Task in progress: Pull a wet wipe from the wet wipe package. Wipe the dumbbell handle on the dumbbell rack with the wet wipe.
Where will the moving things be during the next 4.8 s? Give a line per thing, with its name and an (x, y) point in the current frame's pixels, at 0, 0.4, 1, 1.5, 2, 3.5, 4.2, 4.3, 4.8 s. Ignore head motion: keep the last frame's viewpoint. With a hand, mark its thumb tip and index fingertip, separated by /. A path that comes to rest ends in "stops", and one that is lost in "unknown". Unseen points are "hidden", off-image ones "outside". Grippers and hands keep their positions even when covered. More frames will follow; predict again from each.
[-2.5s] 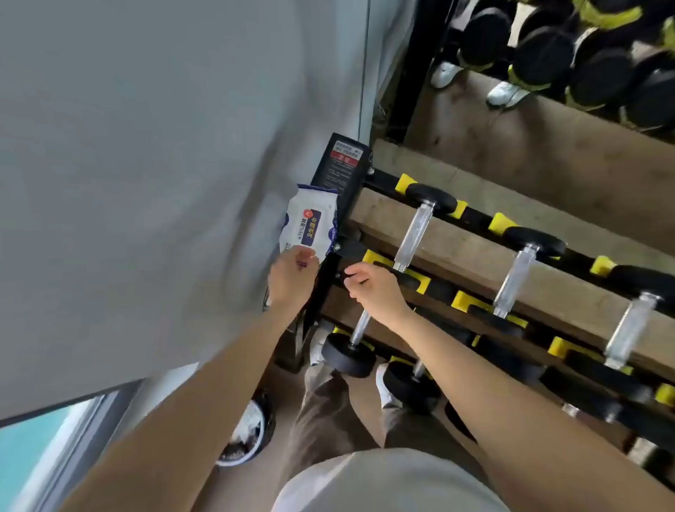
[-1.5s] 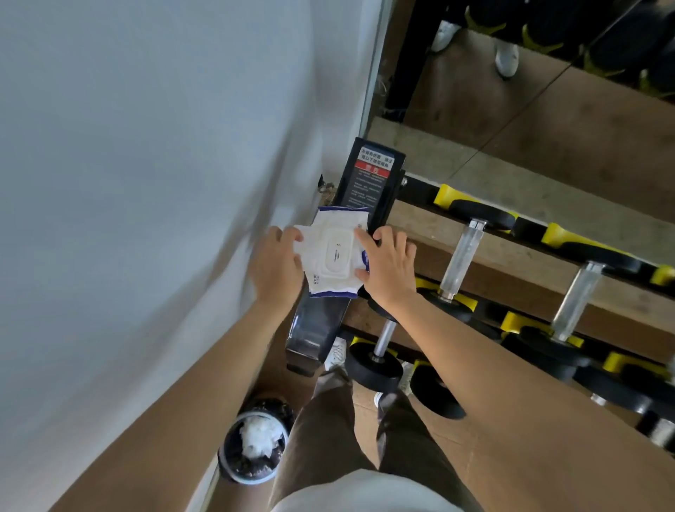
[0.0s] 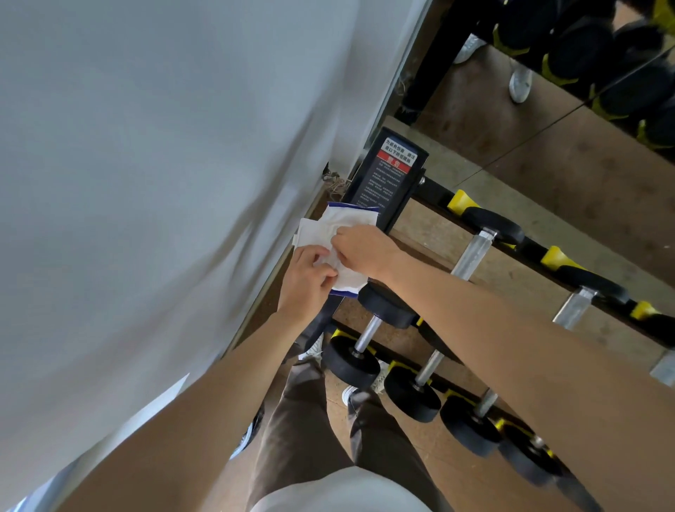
white wet wipe: hidden hidden (344, 255) (329, 244) (307, 241) (300, 304) (318, 306) (326, 295) (369, 302)
left hand: (334, 284)/(334, 279) (334, 282)/(332, 279) (340, 246)/(340, 249) (314, 241)/(312, 239) (284, 224)/(286, 223) (311, 261)/(323, 252) (339, 271)/(339, 274) (340, 269)/(343, 270) (346, 228)/(362, 245)
right hand: (335, 245)/(334, 240) (342, 246)/(346, 247) (351, 257)/(350, 243) (345, 246)/(351, 243) (337, 242)/(348, 240) (346, 234)/(352, 224) (352, 272)/(334, 267) (350, 289)/(330, 273) (380, 305)/(368, 303)

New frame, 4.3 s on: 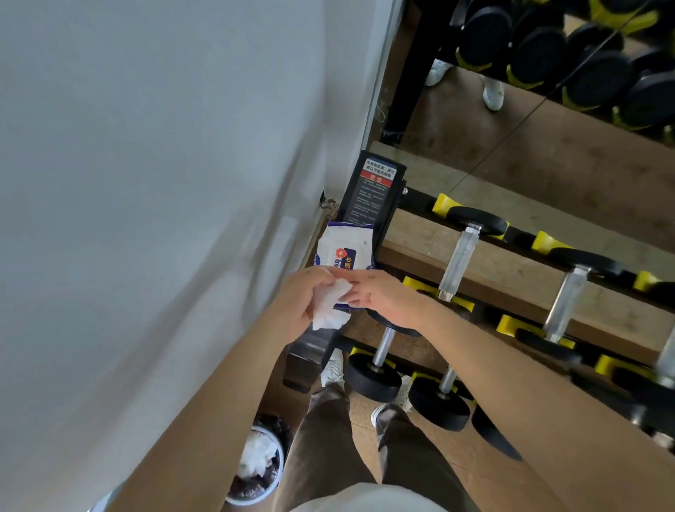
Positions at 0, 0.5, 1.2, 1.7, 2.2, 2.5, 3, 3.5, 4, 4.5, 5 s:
white wet wipe: (330, 304) (367, 302) (493, 318) (522, 328) (478, 295) (478, 282) (480, 238) (476, 241) (468, 251) (440, 279) (437, 289)
left hand: (338, 278)/(343, 279) (338, 238)/(354, 251) (471, 300)/(472, 287) (507, 328)/(508, 319) (474, 283)/(474, 279) (446, 269)/(472, 272) (457, 230)/(459, 229) (464, 234)/(462, 232) (443, 249)/(441, 246) (417, 269)/(414, 266) (413, 279)/(407, 277)
right hand: (351, 296)/(331, 283) (375, 301)/(367, 304) (518, 317)/(518, 321) (535, 327)/(535, 299) (490, 307)/(491, 287) (492, 294)/(496, 284) (496, 244)/(507, 237) (495, 241)/(495, 243) (489, 253)/(494, 252) (460, 291)/(462, 286) (459, 297)/(455, 293)

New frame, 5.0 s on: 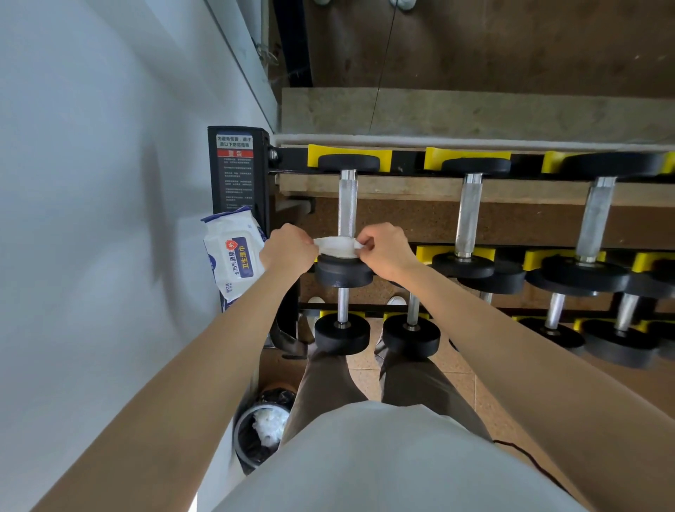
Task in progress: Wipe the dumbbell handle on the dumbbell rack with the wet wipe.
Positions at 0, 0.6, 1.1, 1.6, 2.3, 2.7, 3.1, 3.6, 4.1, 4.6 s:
white wet wipe: (339, 246) (401, 209) (338, 185) (366, 185) (346, 209) (337, 223) (334, 244) (330, 248) (412, 253) (490, 220)
left hand: (311, 245)/(310, 243) (321, 211)/(325, 212) (330, 177)/(339, 182) (338, 183)/(339, 178) (321, 214)/(323, 209) (316, 225)/(318, 217) (314, 241)/(318, 239) (325, 248)/(328, 246) (382, 226)/(385, 218) (485, 220)/(480, 220)
right hand: (361, 247)/(357, 244) (418, 200)/(413, 203) (354, 180)/(351, 178) (378, 184)/(369, 186) (366, 207)/(358, 211) (363, 223)/(361, 232) (356, 249)/(357, 256) (359, 245)/(357, 255) (435, 253)/(427, 257) (511, 219)/(506, 214)

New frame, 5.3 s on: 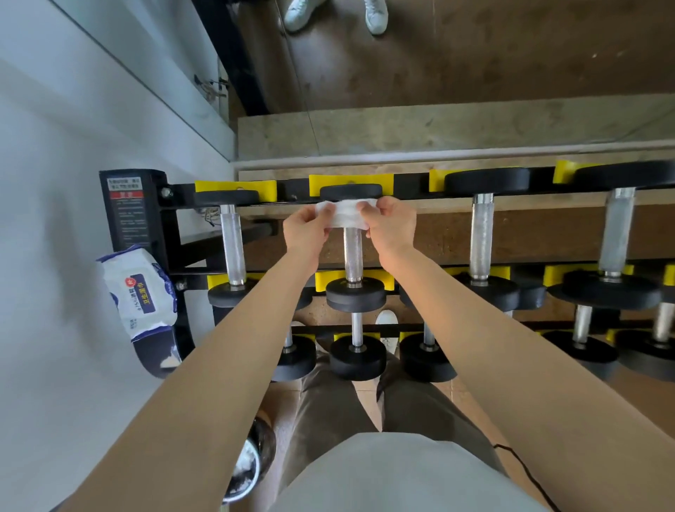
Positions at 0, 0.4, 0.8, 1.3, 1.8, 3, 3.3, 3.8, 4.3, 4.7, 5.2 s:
white wet wipe: (347, 213) (350, 220) (349, 228) (358, 241) (361, 269) (372, 213) (339, 213) (342, 222) (363, 245) (358, 268) (359, 273)
left hand: (330, 206)/(331, 212) (330, 214)/(330, 217) (330, 221)/(329, 225) (338, 239)/(336, 244) (340, 272)/(336, 269) (340, 221)/(350, 220) (330, 213)/(328, 212) (324, 222)/(328, 221) (331, 247)/(334, 245) (334, 269)/(336, 263) (334, 281)/(340, 285)
right hand: (361, 202)/(363, 213) (360, 209)/(362, 211) (366, 219)/(367, 218) (376, 232)/(377, 234) (381, 262)/(382, 258) (373, 212)/(371, 209) (359, 209)/(354, 207) (368, 219)/(358, 217) (377, 245)/(373, 249) (370, 274)/(368, 275) (370, 276)/(367, 280)

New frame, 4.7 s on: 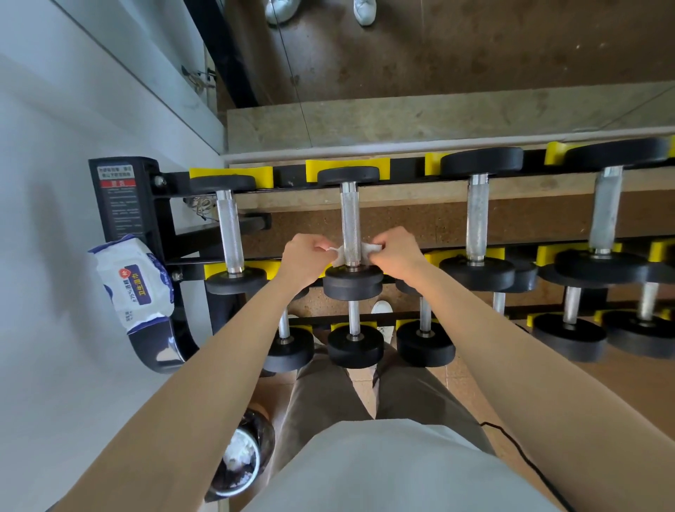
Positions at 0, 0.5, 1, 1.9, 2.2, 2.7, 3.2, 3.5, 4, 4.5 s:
white wet wipe: (356, 252) (358, 257) (418, 253) (495, 197) (486, 182) (481, 244) (494, 215) (497, 252) (464, 209) (517, 256)
left hand: (333, 254)/(334, 248) (334, 265)/(340, 269) (394, 247)/(401, 247) (472, 215)/(490, 206) (467, 229)/(457, 216) (474, 238)/(467, 221) (474, 237)/(468, 220) (467, 243)/(466, 230) (456, 250)/(468, 235) (453, 248)/(462, 237)
right hand: (369, 258)/(367, 259) (369, 260)/(366, 264) (431, 261)/(428, 248) (485, 203)/(491, 185) (498, 192)/(492, 179) (495, 251)/(483, 246) (499, 226)/(491, 214) (504, 248)/(487, 245) (476, 231)/(464, 214) (517, 246)/(498, 250)

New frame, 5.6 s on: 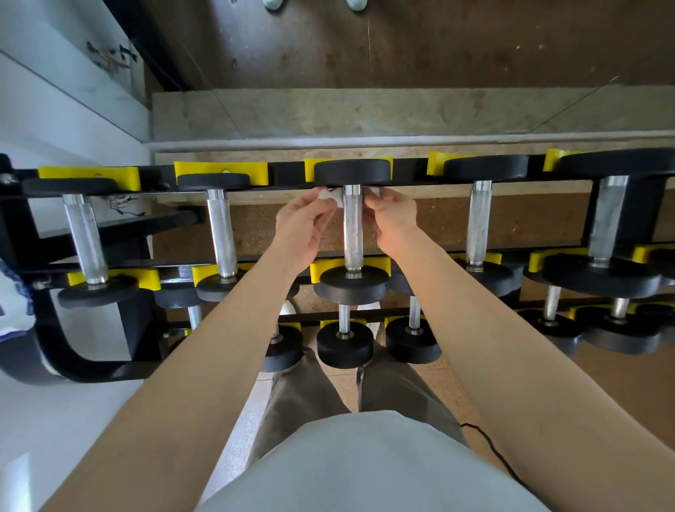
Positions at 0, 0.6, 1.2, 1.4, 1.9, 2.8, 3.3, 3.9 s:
white wet wipe: (337, 196) (349, 200) (369, 222) (333, 229) (333, 255) (408, 269) (483, 243) (481, 223)
left hand: (329, 205)/(326, 194) (329, 206)/(328, 203) (336, 228)/(334, 223) (316, 235)/(316, 227) (317, 262)/(325, 253) (388, 273)/(402, 274) (430, 254)/(432, 246) (391, 254)/(390, 238)
right hand: (362, 196)/(364, 192) (377, 199)/(373, 195) (388, 220)/(385, 219) (365, 232)/(359, 231) (366, 253)/(361, 253) (412, 277)/(407, 245) (488, 247)/(488, 241) (490, 228)/(477, 218)

